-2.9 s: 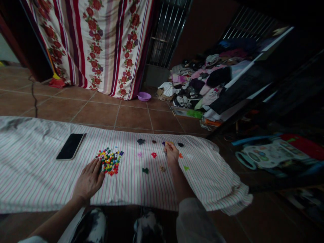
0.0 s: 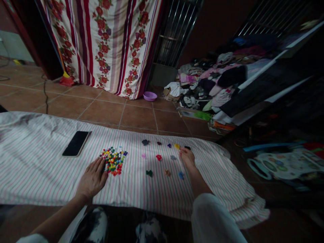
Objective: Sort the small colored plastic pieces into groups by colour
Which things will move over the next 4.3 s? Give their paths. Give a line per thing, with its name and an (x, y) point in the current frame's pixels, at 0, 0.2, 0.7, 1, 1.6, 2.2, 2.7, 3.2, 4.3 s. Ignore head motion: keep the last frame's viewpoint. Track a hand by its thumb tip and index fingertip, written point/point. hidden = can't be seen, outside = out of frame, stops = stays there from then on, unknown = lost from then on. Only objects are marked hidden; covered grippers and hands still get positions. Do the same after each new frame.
small yellow plastic piece: hidden hidden hidden hidden (123, 155) (124, 159) (129, 157) (132, 156) (180, 149)

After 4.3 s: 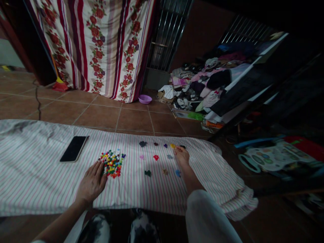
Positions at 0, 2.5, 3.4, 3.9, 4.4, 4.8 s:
right hand: (174, 148)/(174, 147) (172, 147)/(170, 144) (121, 157)/(117, 155) (121, 156)/(118, 155) stops

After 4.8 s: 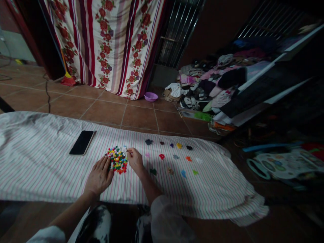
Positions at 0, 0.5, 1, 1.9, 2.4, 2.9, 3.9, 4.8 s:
small dark brown plastic piece: (127, 151) (130, 150) (141, 148) (158, 144) (165, 142) (162, 143) stops

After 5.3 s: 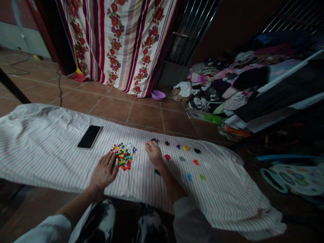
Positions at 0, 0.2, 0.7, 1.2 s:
right hand: (147, 147)/(144, 144) (136, 154)/(132, 153) (131, 154)/(129, 155) (130, 154)/(129, 154)

